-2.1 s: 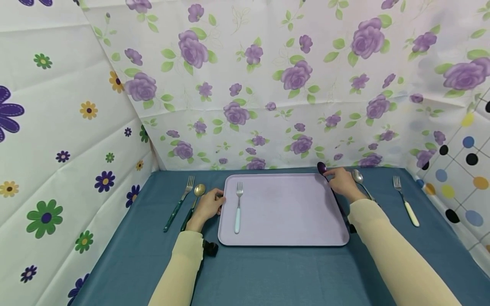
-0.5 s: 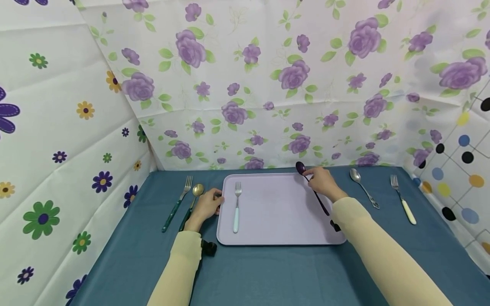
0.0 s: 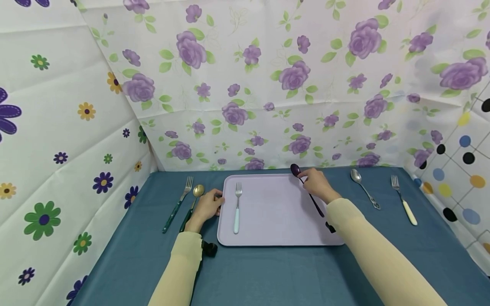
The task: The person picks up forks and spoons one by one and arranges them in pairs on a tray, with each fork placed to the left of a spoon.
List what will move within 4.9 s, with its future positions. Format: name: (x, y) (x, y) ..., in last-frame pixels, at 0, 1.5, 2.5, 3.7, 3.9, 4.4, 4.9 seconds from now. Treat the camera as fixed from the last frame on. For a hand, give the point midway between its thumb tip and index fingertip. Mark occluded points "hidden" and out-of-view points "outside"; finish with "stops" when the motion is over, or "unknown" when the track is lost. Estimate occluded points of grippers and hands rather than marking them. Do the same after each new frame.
dark purple spoon: (309, 192) (291, 196) (280, 198) (266, 200) (264, 201) (262, 203) (260, 205)
right hand: (300, 180) (283, 184) (272, 187) (259, 188) (257, 190) (256, 192) (253, 193)

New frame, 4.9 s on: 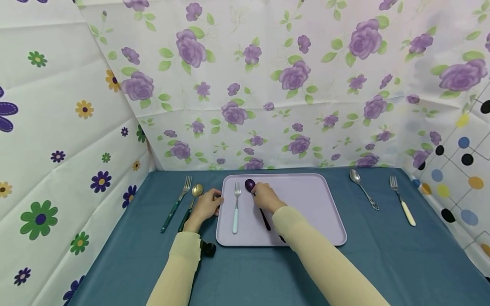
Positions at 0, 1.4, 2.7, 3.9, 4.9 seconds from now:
right hand: (252, 193) (249, 196) (247, 198) (246, 192) (263, 182)

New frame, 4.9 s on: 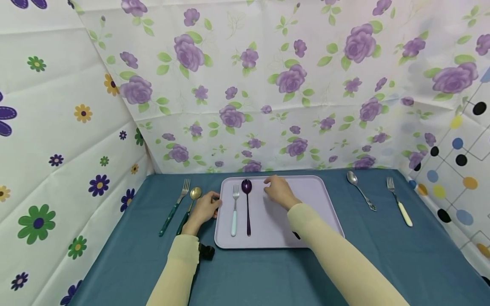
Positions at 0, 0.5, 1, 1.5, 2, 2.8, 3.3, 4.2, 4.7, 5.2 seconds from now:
right hand: (261, 184) (276, 181) (287, 180) (301, 179) (311, 180) (323, 181) (326, 181) (331, 181) (344, 180) (365, 180)

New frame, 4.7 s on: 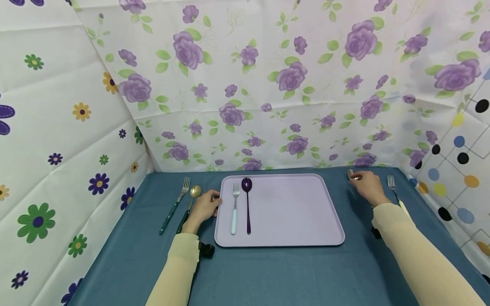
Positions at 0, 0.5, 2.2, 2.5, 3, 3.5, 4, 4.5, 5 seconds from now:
fork with cream handle: (399, 200) hidden (396, 194) (396, 193) (396, 193) (396, 194) (393, 195) (388, 191) (381, 188)
right hand: (344, 178) (365, 179) (389, 192) (388, 192) (387, 192) (390, 192) (384, 184) (379, 181) (374, 180)

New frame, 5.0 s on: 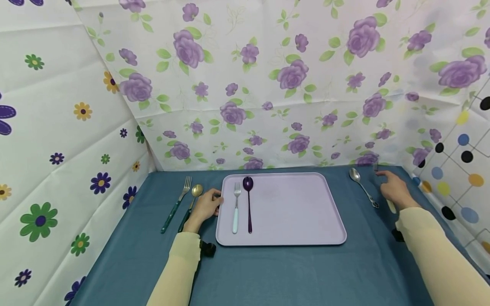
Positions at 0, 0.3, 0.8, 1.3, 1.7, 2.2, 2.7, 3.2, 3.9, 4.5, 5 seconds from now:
fork with cream handle: (384, 187) (379, 187) (372, 186) (369, 187) (365, 187) (360, 188) (353, 186) (350, 186) (341, 185) (331, 187) (319, 189)
right hand: (377, 179) (372, 179) (365, 177) (362, 177) (357, 178) (348, 181) (343, 178) (340, 178) (331, 178) (322, 180) (309, 182)

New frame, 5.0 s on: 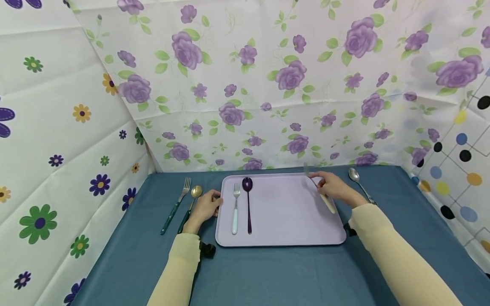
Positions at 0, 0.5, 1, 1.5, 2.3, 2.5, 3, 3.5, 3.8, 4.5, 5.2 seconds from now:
fork with cream handle: (318, 189) (303, 192) (294, 197) (285, 199) (277, 203) (273, 204) (270, 205) stops
right hand: (309, 182) (294, 185) (285, 190) (277, 191) (270, 196) (269, 200) (268, 204) (267, 205) (266, 206) (265, 207) (271, 193)

